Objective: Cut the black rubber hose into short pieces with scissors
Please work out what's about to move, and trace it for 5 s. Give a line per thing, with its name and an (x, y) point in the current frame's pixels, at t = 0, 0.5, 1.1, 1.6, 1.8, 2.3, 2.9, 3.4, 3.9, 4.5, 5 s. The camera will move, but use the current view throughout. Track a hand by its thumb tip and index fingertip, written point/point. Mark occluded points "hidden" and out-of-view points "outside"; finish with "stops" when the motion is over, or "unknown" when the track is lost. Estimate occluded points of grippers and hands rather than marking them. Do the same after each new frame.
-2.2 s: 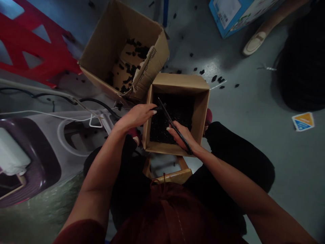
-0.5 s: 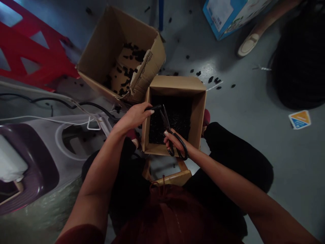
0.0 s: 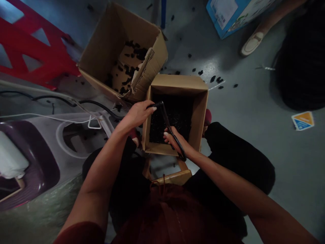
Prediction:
large black scissors: (171, 130) (171, 129) (171, 128) (171, 128) (172, 128) (172, 128) (172, 129) (172, 130) (171, 132) (178, 124) (188, 107)
left hand: (155, 108)/(157, 107) (158, 113)/(161, 111) (159, 113)/(162, 112) (159, 114)/(161, 114) (159, 113)/(161, 113) (159, 113)/(160, 115) (158, 115)/(159, 116) (157, 115)/(158, 117) (156, 116)/(159, 116) (157, 113)/(161, 100) (165, 122)/(168, 103)
right hand: (164, 134)/(165, 132) (164, 133)/(165, 130) (164, 133)/(165, 129) (165, 133)/(166, 130) (166, 132)/(167, 132) (167, 132)/(168, 133) (166, 134)/(168, 135) (167, 133)/(169, 135) (165, 135)/(167, 136) (169, 126)/(171, 125) (174, 117)/(179, 109)

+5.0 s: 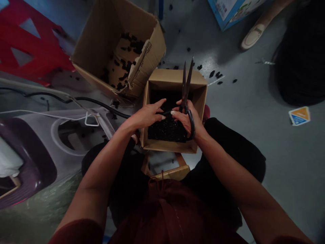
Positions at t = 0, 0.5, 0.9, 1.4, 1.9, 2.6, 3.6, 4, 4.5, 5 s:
large black scissors: (186, 102) (197, 87) (188, 95) (172, 109) (170, 104) (168, 106) (169, 107) (170, 109) (166, 112) (166, 115)
long black rubber hose: (111, 109) (107, 105) (93, 98) (85, 93) (83, 89) (85, 89) (87, 90) (87, 90) (90, 98) (89, 99)
left hand: (162, 118)/(165, 99) (162, 111)/(164, 106) (146, 85)/(150, 81) (144, 85)/(149, 77) (145, 86)/(151, 80) (146, 89)/(153, 83) (146, 90)/(153, 85) (147, 93)/(154, 88) (144, 97)/(150, 96) (143, 100)/(147, 98)
right hand: (172, 113)/(177, 105) (178, 101)/(185, 92) (174, 102)/(177, 98) (162, 113)/(163, 109) (159, 115)/(163, 105) (158, 116)/(161, 107) (159, 115)/(161, 109) (162, 111)/(163, 111) (160, 116)/(163, 119) (160, 119)/(162, 122)

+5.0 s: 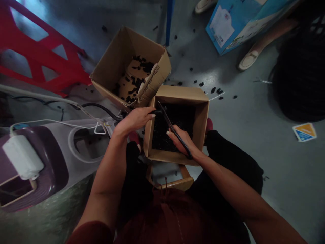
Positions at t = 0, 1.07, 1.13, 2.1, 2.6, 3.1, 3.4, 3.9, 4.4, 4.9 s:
large black scissors: (173, 129) (175, 141) (176, 143) (183, 176) (192, 184) (189, 176) (184, 170) (181, 172) (178, 174) (180, 181)
long black rubber hose: (110, 113) (103, 120) (104, 125) (99, 170) (94, 182) (78, 183) (99, 164) (88, 161) (81, 167) (86, 164)
left hand: (154, 115)/(157, 113) (157, 127)/(159, 124) (156, 129)/(159, 125) (170, 177)/(165, 171) (165, 185)/(166, 175) (138, 164)/(140, 147) (147, 151)/(151, 141) (140, 156)/(144, 143) (141, 166)/(145, 154) (152, 166)/(155, 156)
right hand: (168, 132)/(169, 134) (170, 142)/(173, 146) (171, 144)/(173, 148) (180, 180)/(178, 175) (185, 183)/(184, 179) (184, 178)/(182, 174) (179, 173)/(180, 173) unknown

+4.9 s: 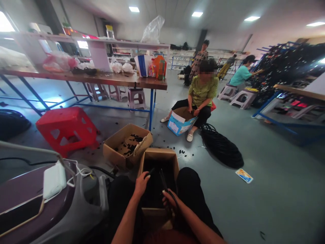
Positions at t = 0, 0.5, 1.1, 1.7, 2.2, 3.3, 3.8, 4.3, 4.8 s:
large black scissors: (166, 190) (167, 186) (164, 175) (166, 185) (164, 189) (163, 187) stops
long black rubber hose: (110, 174) (111, 174) (112, 173) (113, 173) (112, 173) stops
left hand: (148, 175)/(150, 173) (151, 179)/(153, 176) (153, 185)/(155, 181) (148, 176)/(150, 173) (149, 175)/(151, 172) (153, 177)/(155, 176) (153, 177)/(155, 176) (153, 179)/(154, 177) (154, 180)/(155, 178)
right hand: (162, 191)/(164, 194) (160, 188)/(163, 187) (158, 178)/(161, 175) (161, 185)/(163, 185) (161, 194)/(161, 191) (159, 192)/(159, 189) (159, 191)/(159, 189) (158, 190)/(159, 188) (160, 190)/(161, 191)

